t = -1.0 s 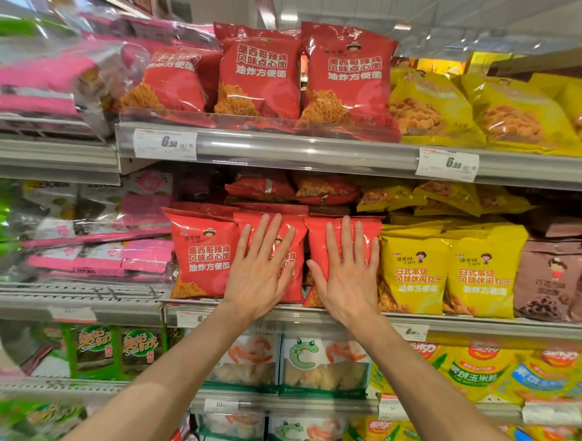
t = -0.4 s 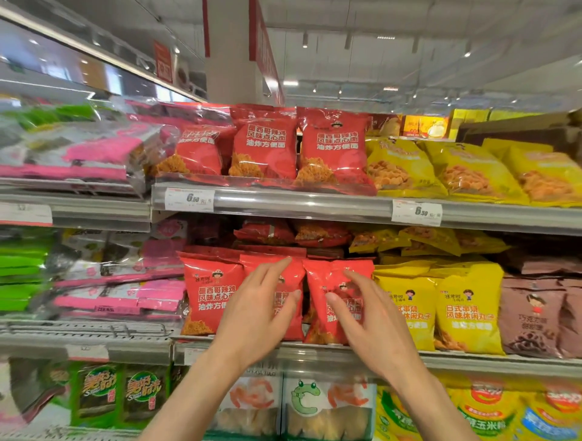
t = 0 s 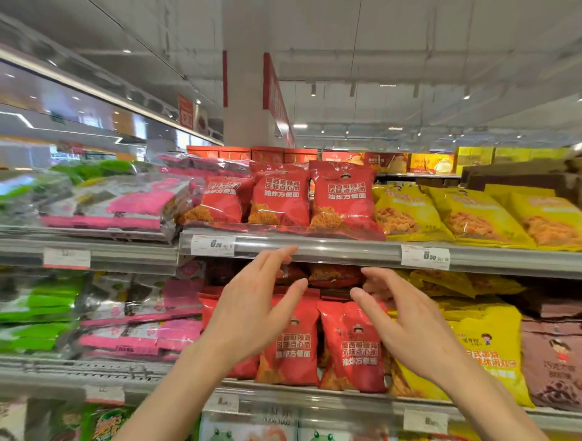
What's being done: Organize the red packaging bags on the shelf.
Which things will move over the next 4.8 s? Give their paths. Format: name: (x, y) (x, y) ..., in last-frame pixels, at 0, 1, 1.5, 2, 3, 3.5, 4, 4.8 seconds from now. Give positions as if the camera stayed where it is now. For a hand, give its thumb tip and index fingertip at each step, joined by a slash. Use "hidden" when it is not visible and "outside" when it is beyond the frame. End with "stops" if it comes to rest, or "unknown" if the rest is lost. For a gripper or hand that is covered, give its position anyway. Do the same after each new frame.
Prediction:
red noodle snack bag: (344, 198) (341, 201) (336, 207) (338, 206) (317, 207) stops
red noodle snack bag: (218, 201) (218, 201) (213, 201) (215, 200) (254, 197) (254, 197) (254, 197) hidden
left hand: (305, 280)/(298, 241) (296, 201)/(290, 176) (252, 192)/(244, 167) (245, 198)/(237, 172) (409, 213)/(399, 198) (407, 214)/(396, 196) (435, 220)/(425, 199) (488, 217)/(474, 199)
right hand: (356, 293)/(358, 269) (321, 199)/(333, 176) (320, 201)/(337, 180) (325, 198)/(340, 176) (429, 219)/(430, 215) (441, 217)/(435, 206) (459, 217)/(463, 197) (525, 220)/(527, 202)

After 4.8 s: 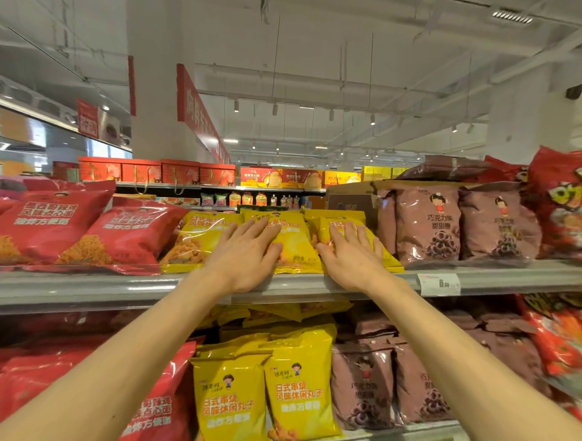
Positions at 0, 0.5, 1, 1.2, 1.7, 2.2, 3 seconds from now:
left hand: (280, 241)/(279, 221) (287, 246)/(285, 223) (287, 249)/(282, 226) (286, 249)/(282, 226) (350, 243)/(336, 218) (450, 242)/(436, 210) (454, 250)/(431, 216)
right hand: (321, 241)/(333, 222) (326, 244)/(339, 227) (329, 245)/(344, 229) (329, 246)/(343, 229) (401, 235)/(406, 201) (497, 246)/(504, 213) (505, 251)/(517, 219)

